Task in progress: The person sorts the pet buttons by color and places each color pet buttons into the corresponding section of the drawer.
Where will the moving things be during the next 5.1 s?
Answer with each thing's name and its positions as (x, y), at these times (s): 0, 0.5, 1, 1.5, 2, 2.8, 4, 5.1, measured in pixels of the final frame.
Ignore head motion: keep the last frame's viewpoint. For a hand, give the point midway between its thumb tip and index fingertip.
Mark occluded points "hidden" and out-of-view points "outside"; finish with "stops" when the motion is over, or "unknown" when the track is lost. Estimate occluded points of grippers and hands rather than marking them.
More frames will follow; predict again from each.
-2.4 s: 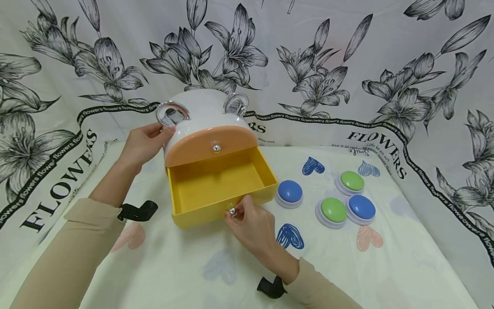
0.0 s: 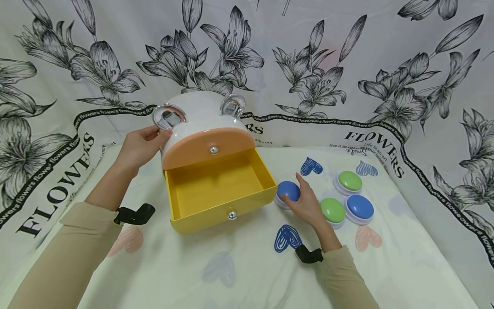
blue pet button: (287, 193) (287, 193) (288, 192) (289, 178) (290, 161) (260, 158) (204, 185) (195, 190)
right hand: (284, 185) (285, 192) (285, 192) (287, 177) (288, 159) (258, 156) (198, 185) (190, 191)

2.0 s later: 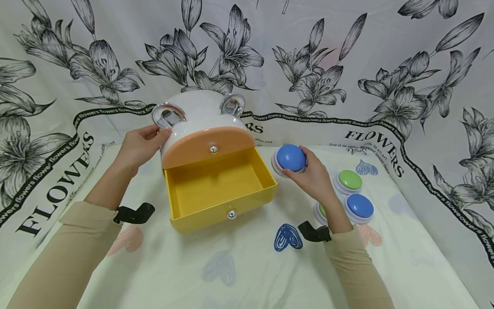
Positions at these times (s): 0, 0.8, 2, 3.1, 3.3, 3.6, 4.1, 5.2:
blue pet button: (289, 160) (260, 157) (204, 184) (195, 190) stops
right hand: (287, 159) (257, 156) (198, 184) (190, 190) (189, 189) (192, 182) (219, 172) (335, 175)

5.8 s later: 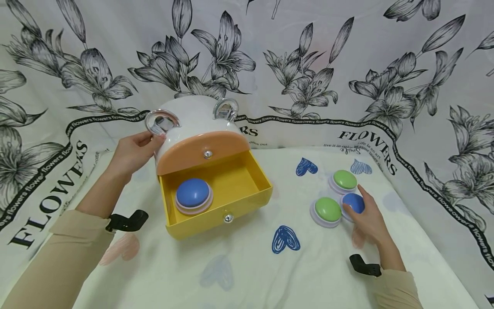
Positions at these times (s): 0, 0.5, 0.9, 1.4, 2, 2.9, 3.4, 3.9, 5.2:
blue pet button: (353, 205) (354, 206) (354, 206) (357, 199) (336, 179) (277, 160) (244, 170) (228, 177) (228, 181)
right hand: (349, 194) (353, 205) (354, 205) (357, 197) (335, 175) (272, 158) (238, 166) (221, 175) (222, 179)

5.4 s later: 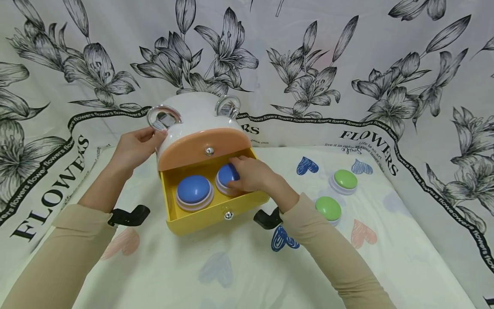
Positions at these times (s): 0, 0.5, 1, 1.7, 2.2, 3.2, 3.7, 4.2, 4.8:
yellow drawer: (217, 192) (217, 192) (217, 192) (217, 192) (216, 192) (215, 188) (211, 181) (207, 174) (206, 169)
right hand: (221, 174) (223, 168) (228, 181) (228, 217) (222, 220) (217, 205) (210, 190) (206, 177) (204, 172)

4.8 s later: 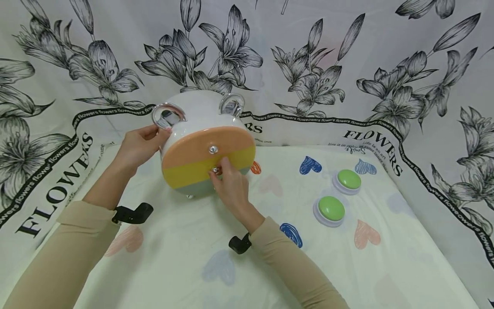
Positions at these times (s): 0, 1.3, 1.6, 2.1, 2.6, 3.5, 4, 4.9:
gray-green drawer: (202, 188) (202, 188) (208, 187) (212, 187) (215, 188) (218, 195) (221, 199) (223, 204)
right hand: (207, 171) (212, 187) (212, 187) (213, 190) (216, 196) (222, 212) (226, 222) (228, 230)

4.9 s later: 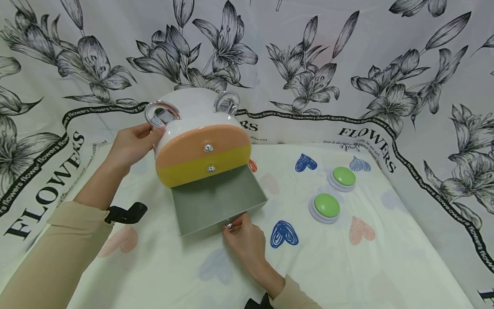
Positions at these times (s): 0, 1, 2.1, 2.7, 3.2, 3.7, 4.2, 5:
green pet button: (325, 207) (325, 207) (325, 207) (325, 207) (324, 202) (308, 189) (278, 180) (228, 189)
right hand: (224, 229) (270, 212) (322, 199) (324, 204) (322, 200) (304, 187) (274, 178) (223, 187)

